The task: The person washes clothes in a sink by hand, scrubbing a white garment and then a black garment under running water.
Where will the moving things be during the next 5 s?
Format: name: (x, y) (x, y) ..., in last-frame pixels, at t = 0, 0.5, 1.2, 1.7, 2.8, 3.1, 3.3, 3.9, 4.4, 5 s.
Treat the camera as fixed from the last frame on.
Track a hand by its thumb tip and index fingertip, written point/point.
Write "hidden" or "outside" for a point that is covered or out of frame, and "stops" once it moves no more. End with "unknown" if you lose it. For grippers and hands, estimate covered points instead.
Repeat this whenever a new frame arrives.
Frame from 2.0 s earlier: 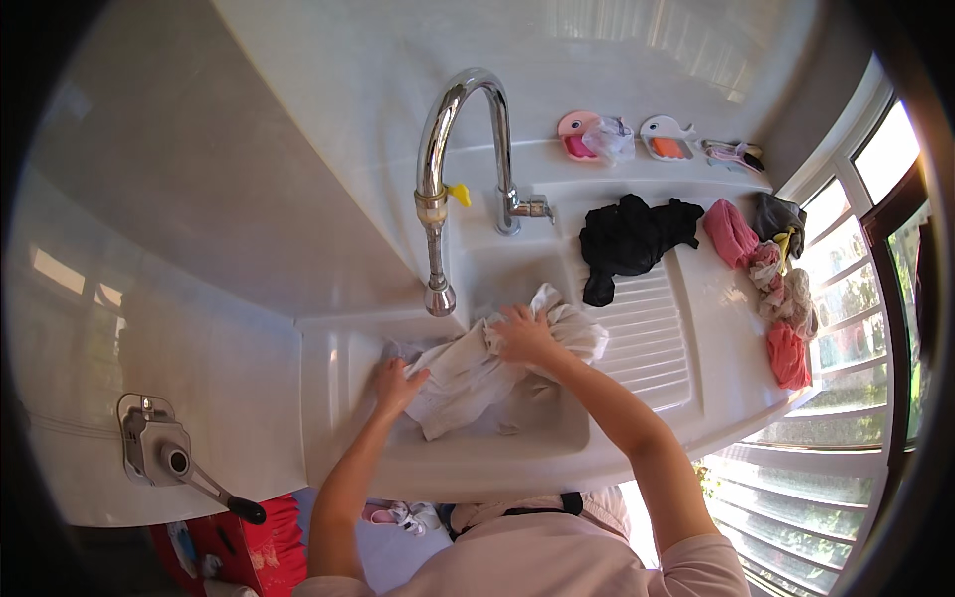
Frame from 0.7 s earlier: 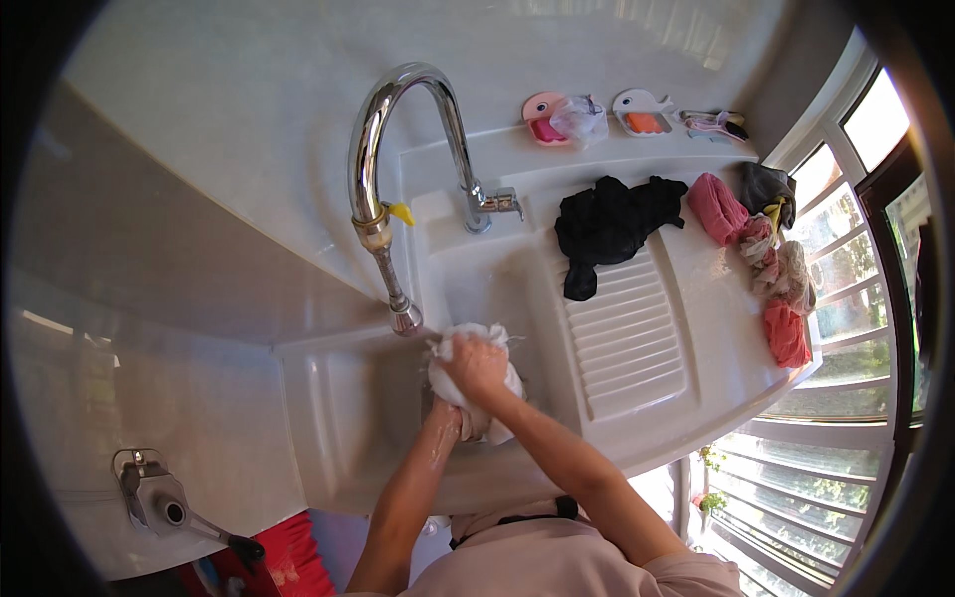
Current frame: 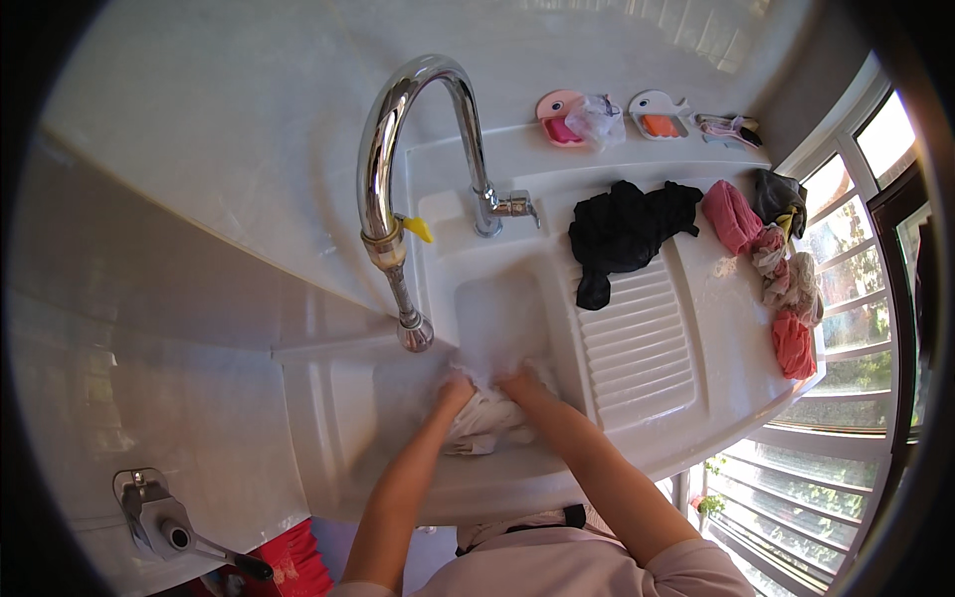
white garment: (485, 410) (493, 387) (486, 404) (467, 402) (460, 400) (473, 400) (479, 400) (473, 402) (475, 408) (469, 410)
left hand: (470, 370)/(467, 362) (463, 345)/(492, 347) (464, 394)/(452, 362) (395, 384)/(399, 384) (394, 425)/(370, 394) (451, 428)/(447, 378) (454, 418)/(449, 386) (432, 387)/(433, 374) (440, 399)/(421, 393) (404, 410)/(399, 399)
right hand: (493, 371)/(498, 359) (444, 416)/(452, 398) (488, 381)/(489, 357) (508, 383)/(516, 382) (532, 400)/(546, 387) (492, 416)/(482, 373) (497, 407)/(497, 377) (476, 359)/(469, 347) (525, 434)/(526, 420) (521, 386)/(517, 381)

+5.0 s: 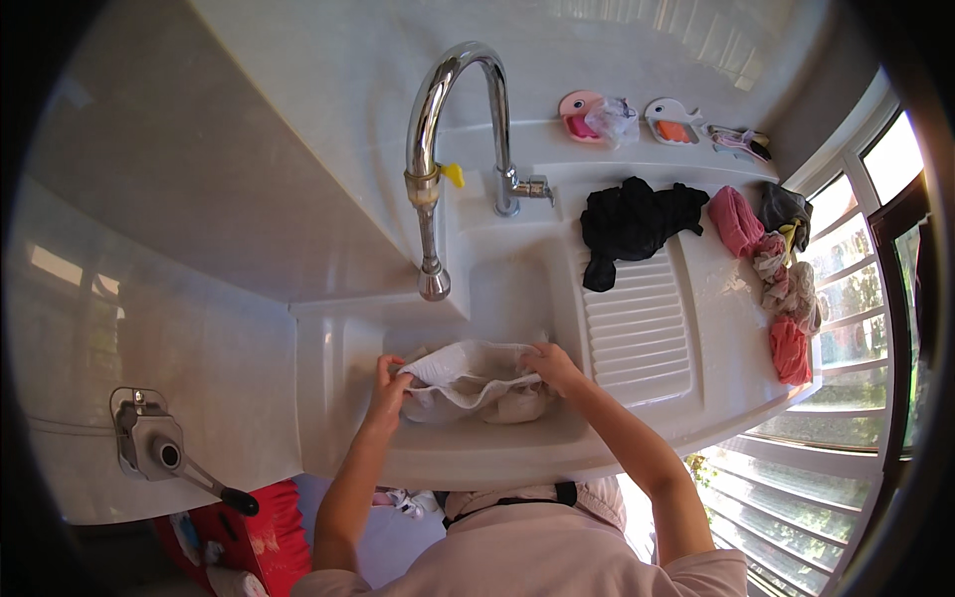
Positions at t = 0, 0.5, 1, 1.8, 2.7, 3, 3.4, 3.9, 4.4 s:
white garment: (472, 382) (482, 357) (483, 379) (541, 323) (462, 372) (459, 388) (479, 374) (478, 378) (472, 378)
left hand: (409, 375)/(405, 364) (445, 343)/(432, 314) (464, 370)/(459, 340) (517, 366)/(496, 285) (450, 391)/(437, 351) (457, 400)/(460, 356) (462, 421)/(450, 361) (455, 395)/(443, 357) (460, 383)/(449, 360)
right hand: (525, 364)/(521, 359) (521, 337)/(524, 314) (510, 357)/(505, 342) (582, 281)/(564, 279) (524, 380)/(524, 362) (464, 415)/(465, 300) (512, 378)/(480, 358) (499, 373)/(479, 358) (490, 361)/(486, 344)

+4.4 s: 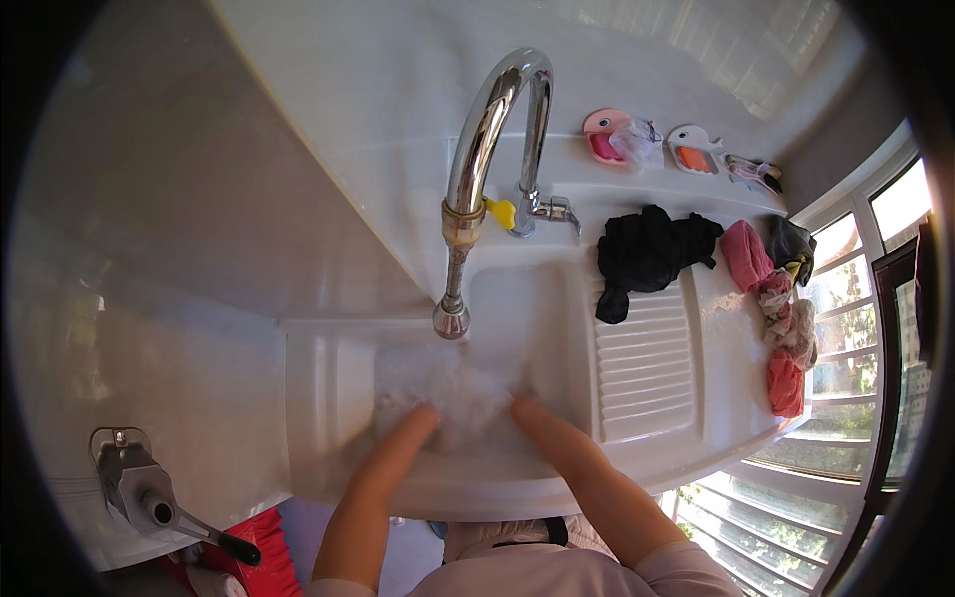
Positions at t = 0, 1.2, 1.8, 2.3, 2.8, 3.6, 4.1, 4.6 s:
white garment: (466, 396) (488, 371) (472, 397) (455, 385) (487, 403) (509, 409) (451, 401) (479, 410)
left hand: (453, 400)/(442, 376) (448, 407)/(438, 356) (450, 425)/(461, 383) (443, 415)/(440, 387) (503, 438)/(472, 339) (442, 370)/(438, 349) (364, 373)/(385, 367) (435, 393)/(421, 379)
right hand: (485, 380)/(482, 362) (536, 345)/(547, 290) (517, 398)/(509, 386) (513, 392)/(510, 381) (487, 396)/(469, 364) (522, 412)/(513, 372) (454, 357)/(450, 344) (497, 371)/(498, 357)

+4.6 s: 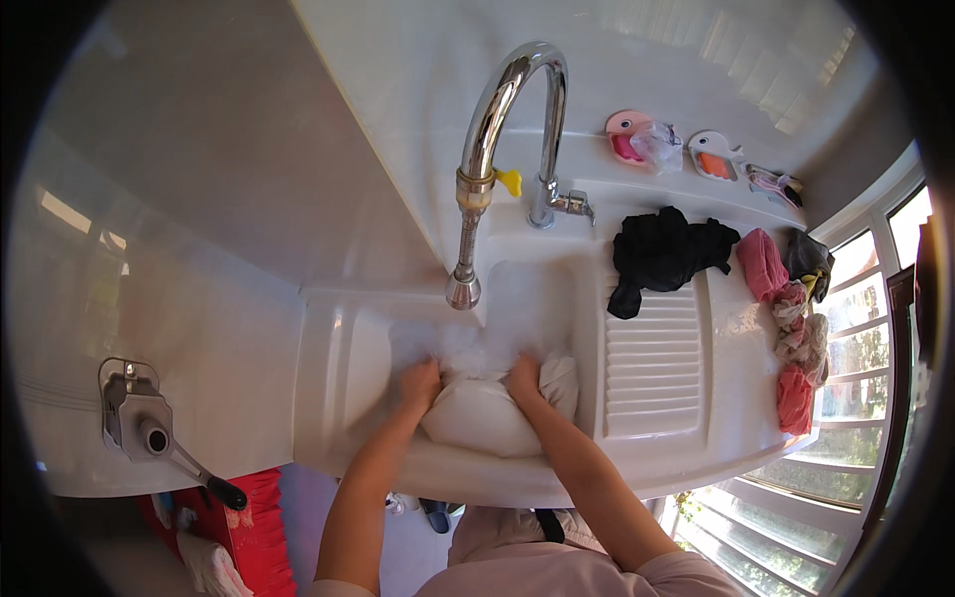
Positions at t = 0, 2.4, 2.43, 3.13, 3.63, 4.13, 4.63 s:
white garment: (485, 400) (522, 376) (522, 375) (483, 397) (508, 391) (515, 384) (492, 393)
left hand: (442, 379)/(430, 365) (488, 330)/(516, 329) (487, 331)/(515, 330) (490, 367)/(491, 346) (486, 313)/(510, 313) (491, 332)/(505, 336) (504, 396)/(495, 352)
right hand: (506, 363)/(509, 348) (463, 376)/(476, 377) (464, 366)/(476, 367) (511, 343)/(515, 333) (503, 350)/(511, 337) (505, 292)/(515, 290) (511, 348)/(519, 321)

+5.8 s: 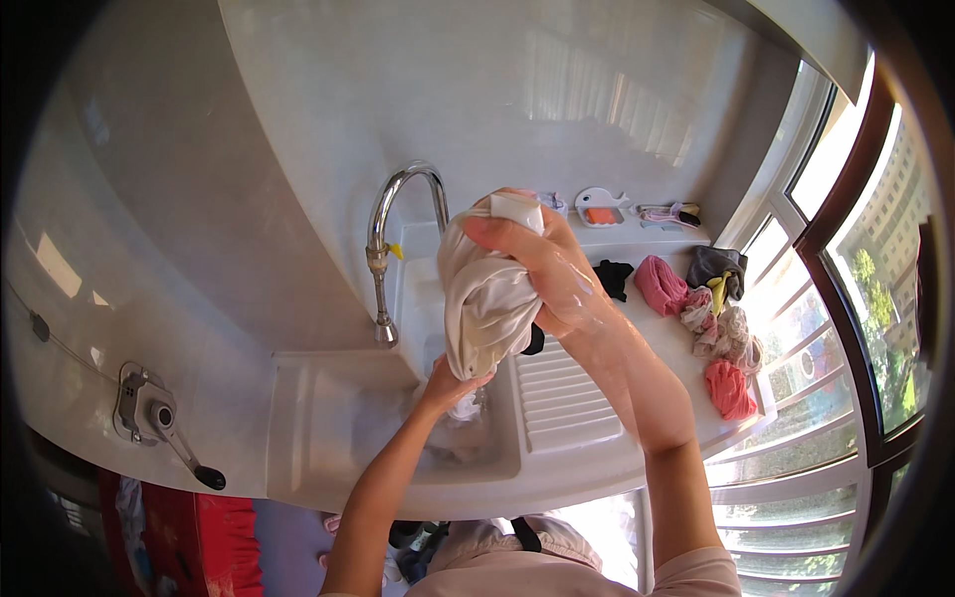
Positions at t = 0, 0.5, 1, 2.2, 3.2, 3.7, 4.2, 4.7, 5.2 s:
white garment: (485, 306) (425, 389) (429, 424) (442, 426) (483, 350) (468, 350) (494, 363) (499, 343) (536, 373)
left hand: (484, 372)/(474, 346) (406, 356)/(402, 338) (421, 438)/(406, 380) (410, 431)/(397, 396) (456, 320)/(443, 297) (421, 339)/(438, 318) (481, 417)/(453, 364) (433, 365)/(466, 342) (490, 358)/(507, 358)
right hand: (479, 229)/(477, 225) (469, 414)/(473, 374) (467, 419)/(438, 379) (465, 390)/(445, 383) (539, 351)/(533, 336) (494, 349)/(465, 338) (528, 332)/(503, 322) (513, 343)/(509, 326) (545, 379)/(552, 351)

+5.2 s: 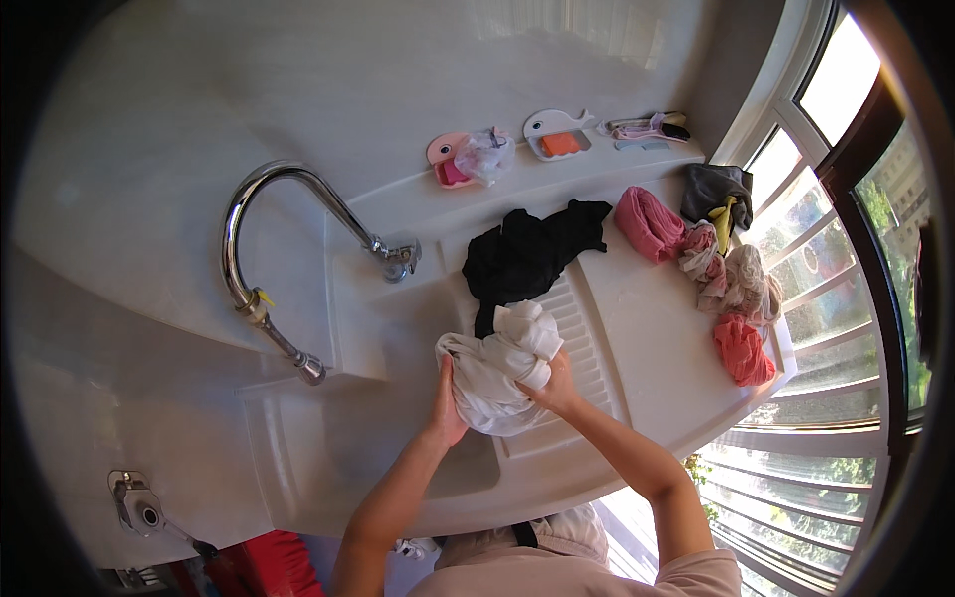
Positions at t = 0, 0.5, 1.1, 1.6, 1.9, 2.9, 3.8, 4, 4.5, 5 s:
white garment: (500, 369) (515, 365) (494, 370) (513, 394) (518, 392) (522, 403) (675, 258) stops
black garment: (524, 255) (524, 255) (524, 255) (524, 255) (524, 255) (524, 255) (524, 255) (533, 251) (423, 393) (432, 404)
left hand: (443, 358)/(469, 345) (482, 423)/(483, 371) (468, 332)/(503, 330) (533, 347)/(533, 355) (544, 361)/(536, 365) (545, 373)/(539, 378) (620, 218)/(612, 200) (528, 287)/(511, 234) (374, 393)/(381, 380) (429, 417)/(411, 389)
right hand: (511, 376)/(514, 341) (531, 350)/(535, 330) (493, 375)/(512, 347) (511, 435)/(506, 431) (504, 444)/(502, 436) (478, 450)/(471, 442) (643, 332)/(643, 312) (606, 355)/(603, 334) (472, 366)/(470, 346) (456, 411)/(453, 389)

